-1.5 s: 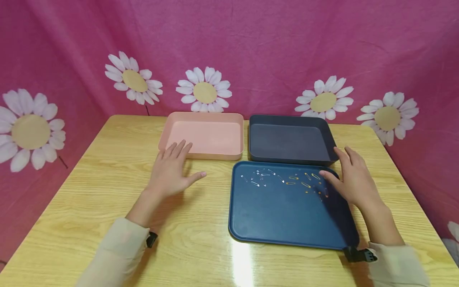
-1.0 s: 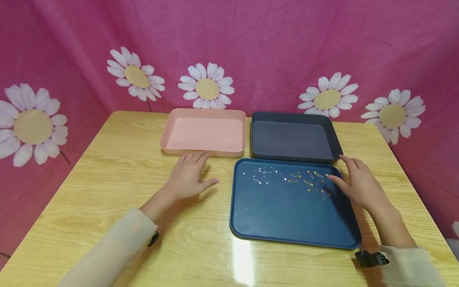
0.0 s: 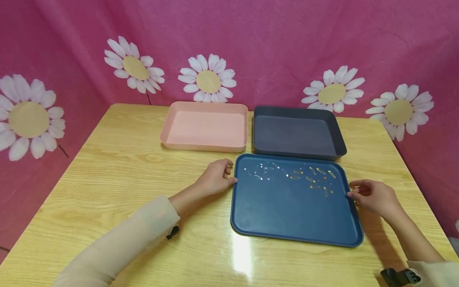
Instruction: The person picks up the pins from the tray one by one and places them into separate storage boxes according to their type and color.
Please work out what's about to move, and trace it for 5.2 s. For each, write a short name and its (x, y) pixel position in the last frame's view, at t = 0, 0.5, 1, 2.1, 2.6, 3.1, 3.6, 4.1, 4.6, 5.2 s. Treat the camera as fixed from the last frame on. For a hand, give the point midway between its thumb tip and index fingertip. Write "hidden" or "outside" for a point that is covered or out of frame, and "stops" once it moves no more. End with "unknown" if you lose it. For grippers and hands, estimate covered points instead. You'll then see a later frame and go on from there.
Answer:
blue plastic tray: (295, 199) (293, 198) (279, 196) (250, 194) (245, 194) stops
left hand: (238, 171) (238, 172) (226, 172) (201, 172) (196, 172) (192, 171) (175, 150) (165, 129) (167, 123) (172, 126)
right hand: (347, 188) (345, 190) (332, 187) (305, 184) (300, 184) (296, 184) (296, 177) (285, 178) stops

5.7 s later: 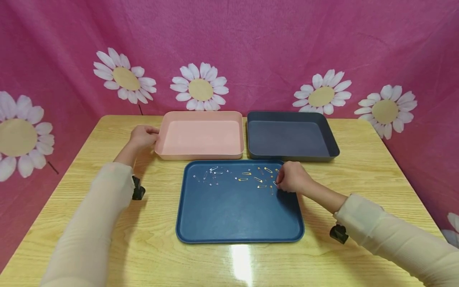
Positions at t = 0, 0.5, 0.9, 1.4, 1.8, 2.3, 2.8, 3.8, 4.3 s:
gold safety pin: hidden (273, 186) (272, 185) (272, 181) (268, 175) (259, 165) (246, 152) (227, 130) (218, 123)
right hand: (280, 185) (277, 184) (276, 184) (276, 181) (273, 176) (263, 166) (252, 154) (231, 132) (222, 125)

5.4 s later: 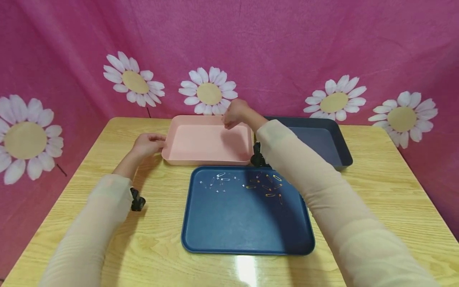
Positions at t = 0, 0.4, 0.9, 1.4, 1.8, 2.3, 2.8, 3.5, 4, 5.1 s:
gold safety pin: (224, 130) (223, 139) stops
gold safety pin: (280, 199) (280, 199) (280, 199) (280, 199) (280, 199) (281, 199) (279, 198) (278, 193) (275, 181) (249, 145)
right hand: (227, 124) (234, 127) (256, 146) (280, 171) (285, 190) (283, 195) (282, 197) (281, 192) (278, 181) (253, 147)

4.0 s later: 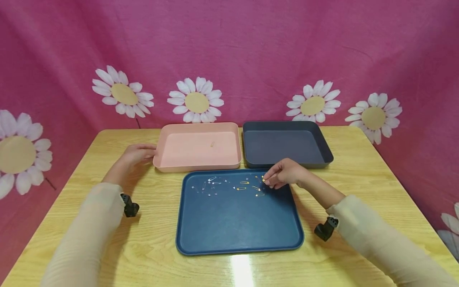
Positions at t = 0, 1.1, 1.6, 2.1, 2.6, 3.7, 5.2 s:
gold safety pin: (263, 180) (237, 148) (226, 142) (220, 138) (222, 132) (214, 144) (214, 144)
right hand: (266, 180) (240, 149) (230, 143) (224, 139) (223, 132) (247, 158) (260, 193)

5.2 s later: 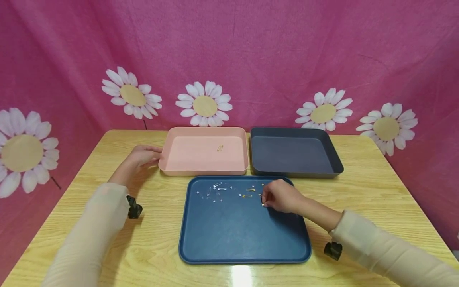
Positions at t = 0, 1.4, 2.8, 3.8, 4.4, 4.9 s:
gold safety pin: (265, 205) (257, 193) (239, 162) (220, 141) (216, 140) (217, 148)
right hand: (266, 201) (263, 192) (243, 164) (226, 142) (219, 139) (229, 144)

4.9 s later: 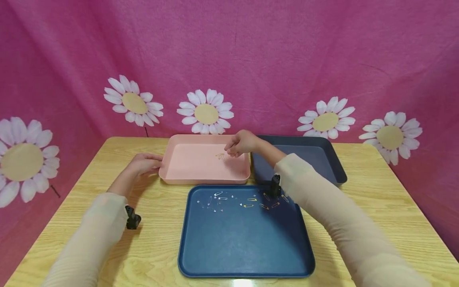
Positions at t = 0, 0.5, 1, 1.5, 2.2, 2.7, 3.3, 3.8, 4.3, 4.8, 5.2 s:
gold safety pin: (264, 206) (264, 206) (264, 206) (264, 206) (262, 207) (257, 209) (253, 202) (251, 190) (245, 173) (237, 160) (234, 150)
right hand: (230, 151) (241, 166) (256, 188) (266, 200) (267, 205) (262, 208) (260, 201) (257, 189) (250, 174) (242, 161) (238, 151)

